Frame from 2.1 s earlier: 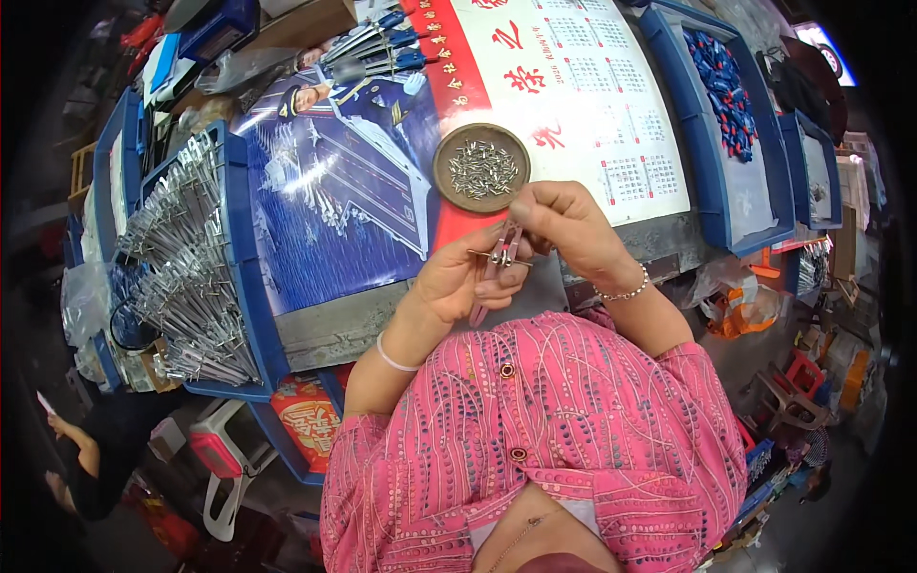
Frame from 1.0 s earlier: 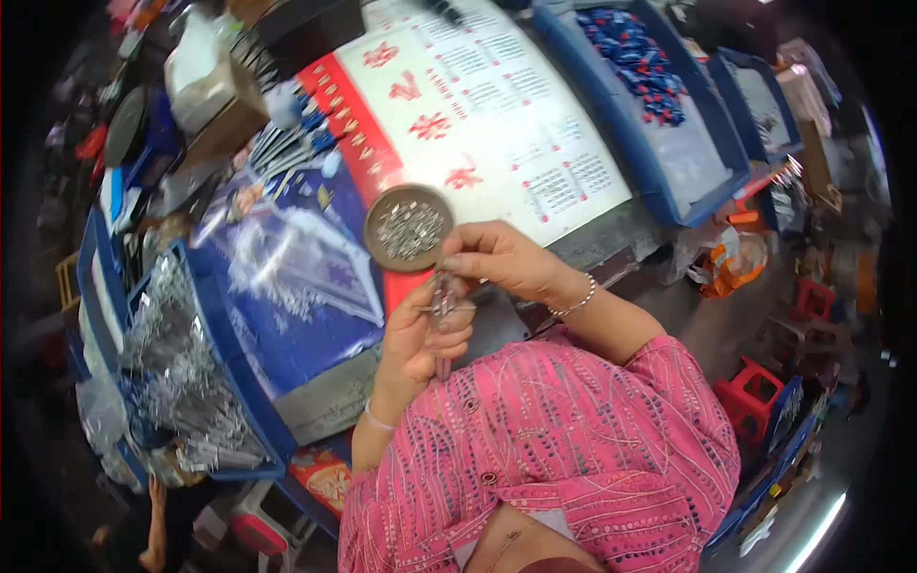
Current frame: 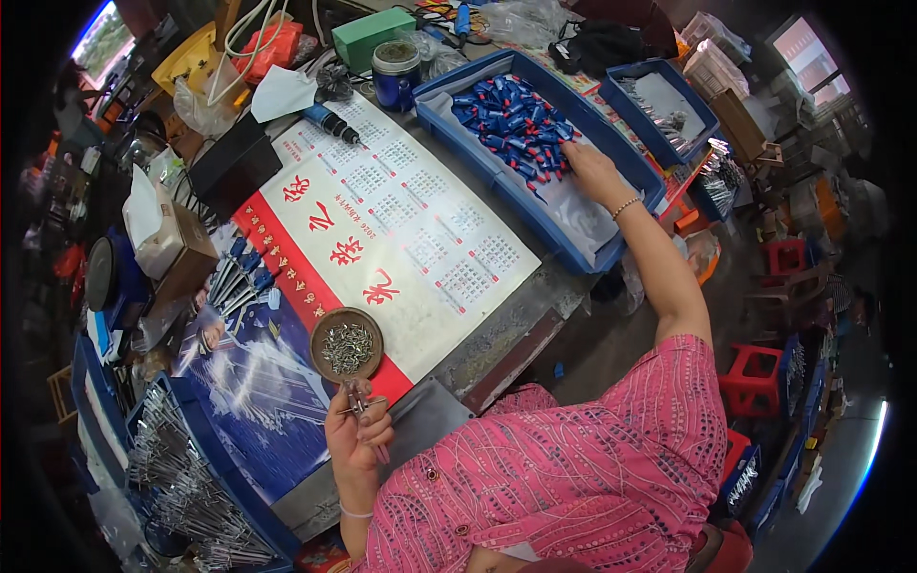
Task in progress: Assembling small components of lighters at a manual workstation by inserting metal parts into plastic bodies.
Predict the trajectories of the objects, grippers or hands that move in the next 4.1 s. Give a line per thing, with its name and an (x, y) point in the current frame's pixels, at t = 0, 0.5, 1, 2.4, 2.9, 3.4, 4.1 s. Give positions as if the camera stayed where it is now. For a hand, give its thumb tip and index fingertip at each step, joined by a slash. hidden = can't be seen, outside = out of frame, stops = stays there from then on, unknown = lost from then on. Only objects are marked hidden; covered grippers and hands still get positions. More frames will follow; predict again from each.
metal drawing compass legs: (364, 415) (382, 409) (360, 436) (367, 446) (355, 451) (360, 448) (338, 443)
blue plastic cap with red tip: (565, 149) (502, 250) (337, 381) (347, 405) (334, 414) (341, 409) (315, 410)
left hand: (340, 388)/(359, 391) (361, 380)/(381, 380) (340, 406)/(356, 409) (343, 411)/(364, 408) (329, 417)/(346, 420) (334, 415)/(355, 416) (306, 412)/(325, 415)
right hand: (576, 169)/(568, 152) (509, 244)/(497, 230) (334, 354)/(326, 359) (338, 382)/(329, 390) (306, 371)/(299, 363) (275, 361)/(281, 377) (231, 368)/(234, 368)

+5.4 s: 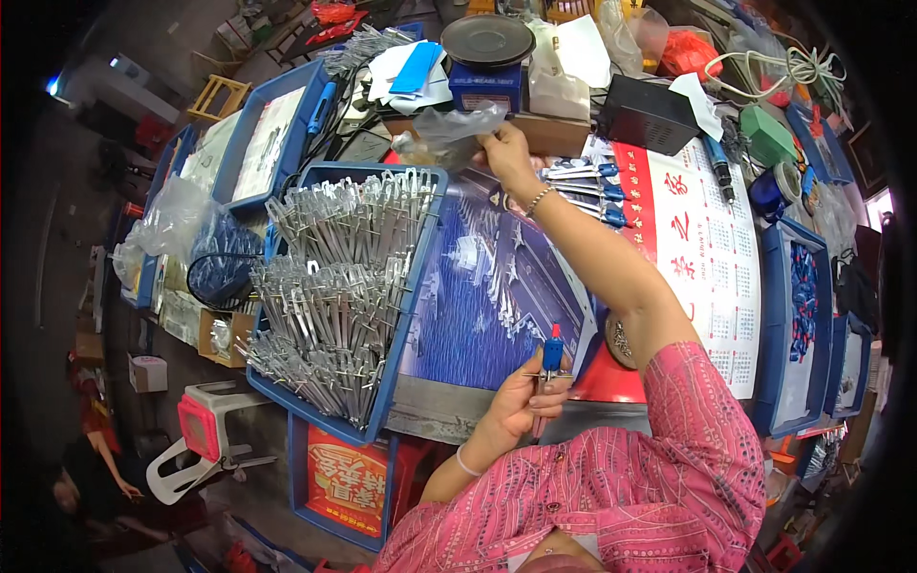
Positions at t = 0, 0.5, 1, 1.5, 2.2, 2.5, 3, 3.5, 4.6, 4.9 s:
metal drawing compass legs: (545, 393) (547, 397) (555, 397) (568, 411) (577, 406) (573, 409) (571, 407) (575, 395) (555, 391) (572, 373)
blue plastic cap with red tip: (552, 352) (556, 352) (567, 352) (582, 368) (589, 363) (590, 367) (589, 366) (590, 353) (561, 341) (593, 351)
clear plastic bag: (449, 135) (432, 143) (422, 143) stops
left hand: (539, 350)/(562, 364) (543, 350)/(565, 364) (551, 349)/(578, 363) (564, 361)/(587, 381) (571, 352)/(596, 373) (572, 357)/(602, 372) (567, 356)/(593, 375) (567, 337)/(596, 358) (540, 331)/(577, 353) (594, 362)/(582, 345)
right hand: (475, 137)/(471, 137) (457, 164)/(463, 151) (568, 278)/(554, 288) (582, 290)/(573, 304) (579, 282)/(573, 297) (586, 287)/(579, 304) (593, 288)/(585, 300) (581, 273)/(575, 286) (646, 333)/(644, 320) (647, 328)/(647, 324)

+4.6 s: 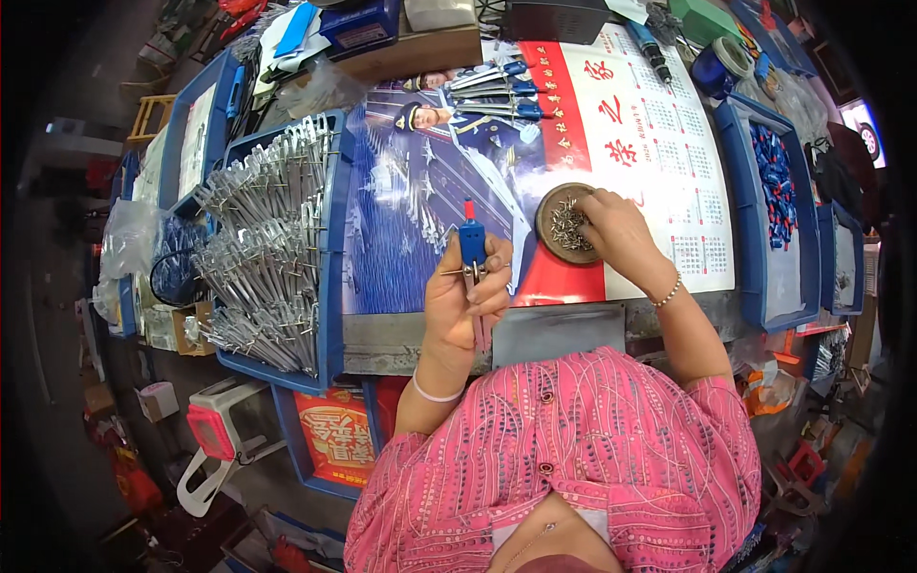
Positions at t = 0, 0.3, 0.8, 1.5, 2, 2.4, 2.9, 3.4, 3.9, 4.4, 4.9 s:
metal drawing compass legs: (477, 295) (495, 274) (487, 299) (502, 303) (508, 304) (522, 311) (523, 308) (525, 320) (513, 316) (519, 310) (523, 311)
blue plastic cap with red tip: (471, 241) (514, 246) (497, 250) (512, 257) (519, 262) (535, 268) (532, 259) (537, 266) (521, 275) (525, 265) (530, 265)
left hand: (448, 235)/(490, 249) (520, 259)/(499, 242) (481, 244)/(511, 257) (489, 251)/(515, 258) (505, 259)/(523, 264) (514, 262)/(536, 267) (509, 266)/(532, 266) (521, 278)/(536, 281) (503, 269)/(533, 279) (508, 257)/(537, 267) (512, 259)/(539, 267)
right hand: (591, 226)/(587, 212) (593, 221)/(593, 217) (584, 232)/(587, 230) (534, 260)/(538, 257) (539, 264)/(542, 257) (542, 275)/(527, 250) (525, 276)/(521, 264) (535, 282)/(528, 269) (594, 230)/(593, 211) (592, 216)/(594, 210) (558, 268)/(558, 261)

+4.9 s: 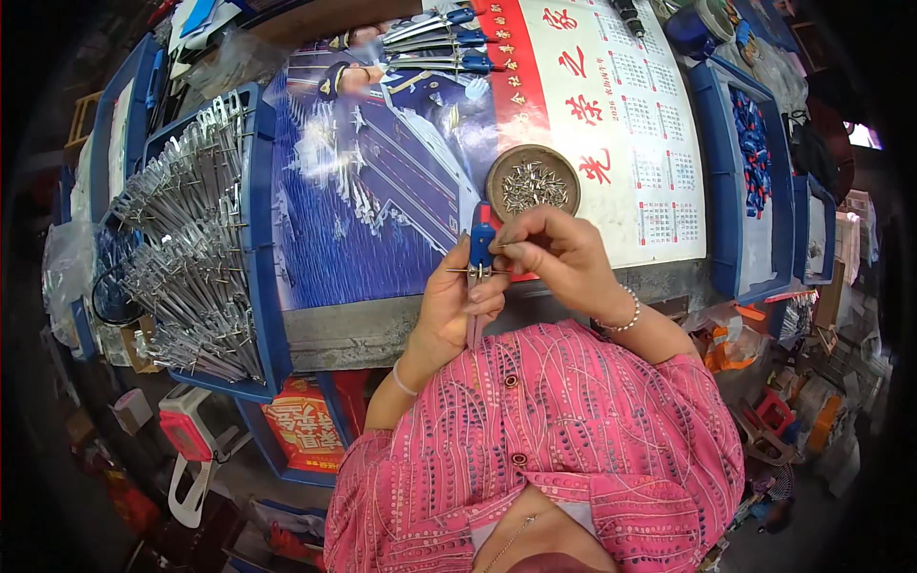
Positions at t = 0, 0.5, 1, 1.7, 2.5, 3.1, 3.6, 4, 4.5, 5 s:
metal drawing compass legs: (476, 295) (477, 301) (488, 308) (492, 314) (492, 300) (492, 292) (483, 300) (488, 309) (486, 295) (462, 284)
blue plastic cap with red tip: (481, 242) (481, 250) (502, 260) (503, 258) (511, 247) (506, 239) (498, 238) (501, 251) (506, 241) (485, 229)
left hand: (459, 235)/(492, 244) (458, 244)/(491, 253) (481, 253)/(509, 260) (509, 261)/(518, 277) (495, 234)/(520, 254) (479, 224)/(522, 237) (505, 239)/(515, 251) (506, 250)/(517, 267) (500, 255)/(511, 234) (484, 254)/(479, 208)
right hand: (515, 248)/(514, 241) (502, 257)/(505, 248) (511, 255)/(505, 234) (493, 158)/(496, 189) (498, 132)/(498, 161) (482, 121)/(490, 149) (476, 141)/(483, 168) (480, 150)/(484, 181) (495, 140)/(493, 162) (521, 194)/(512, 179)

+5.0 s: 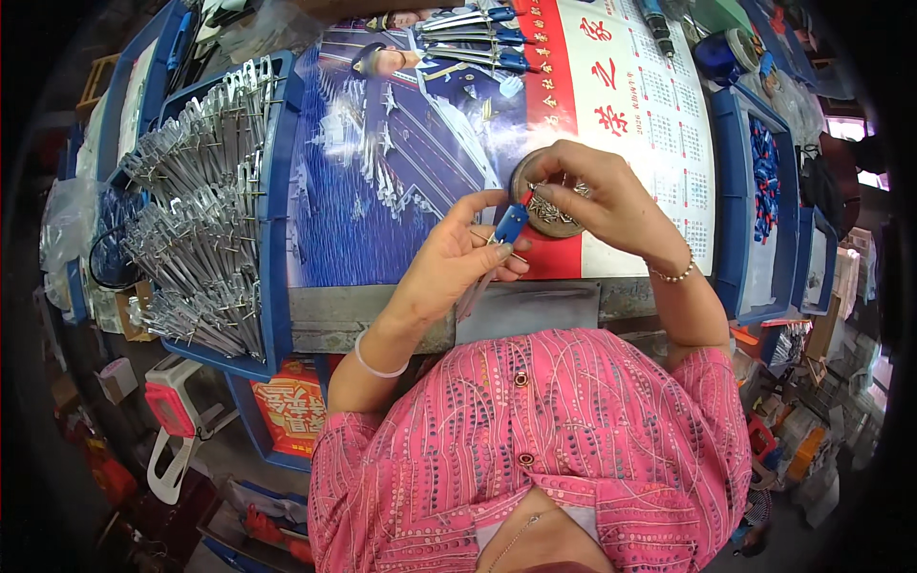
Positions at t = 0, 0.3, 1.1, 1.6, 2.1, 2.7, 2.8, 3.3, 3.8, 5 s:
metal drawing compass legs: (481, 275) (484, 271) (486, 252) (501, 265) (505, 274) (496, 191) (495, 182) (486, 119) (461, 75) (465, 73)
blue plastic cap with red tip: (512, 223) (517, 222) (511, 237) (526, 250) (518, 243) (534, 171) (535, 164) (544, 117) (511, 84) (513, 81)
left hand: (508, 247)/(505, 202) (511, 248)/(507, 200) (509, 263)/(517, 230) (528, 265)/(536, 258) (520, 248)/(524, 262) (509, 265)/(516, 191) (509, 261)/(510, 183) (392, 223)/(368, 180) (419, 255)/(418, 229) (453, 270)/(453, 243)
right hand: (552, 192)/(545, 177) (558, 214)/(545, 193) (534, 233)/(515, 204) (539, 154)/(531, 176) (520, 185)/(517, 192) (529, 269)/(514, 247) (529, 264)/(515, 243) (557, 133)/(549, 113) (516, 97)/(513, 77) (516, 90)/(519, 70)

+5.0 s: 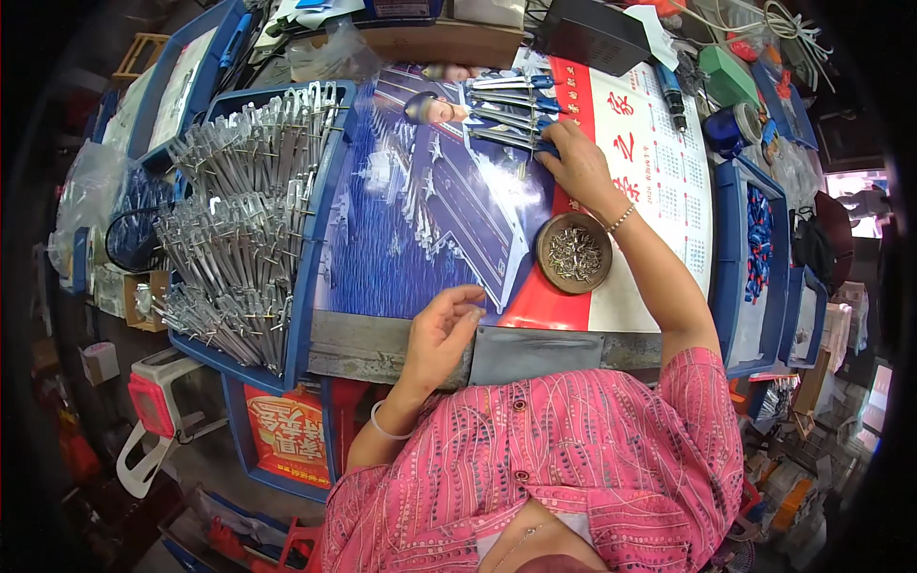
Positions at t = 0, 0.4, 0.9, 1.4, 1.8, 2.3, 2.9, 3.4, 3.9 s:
metal compass with blue cap: (512, 83) (512, 83) (511, 83) (495, 75) (483, 83) (460, 76) (451, 77) (435, 74) (434, 75)
left hand: (475, 315)/(477, 290) (503, 218)/(514, 192) (500, 140)/(509, 122) (504, 134)/(500, 113) (509, 140)/(500, 115) (431, 85)/(428, 77) (404, 70)/(396, 75) (401, 97)/(397, 100) (436, 184)/(432, 180)
right hand: (544, 156)/(550, 138) (561, 104)/(567, 88) (551, 92)/(545, 73) (535, 89)/(531, 76) (526, 95)/(523, 82) (506, 88)/(505, 75) (488, 91)/(488, 81) (475, 85)/(476, 73) (487, 89)/(496, 78)

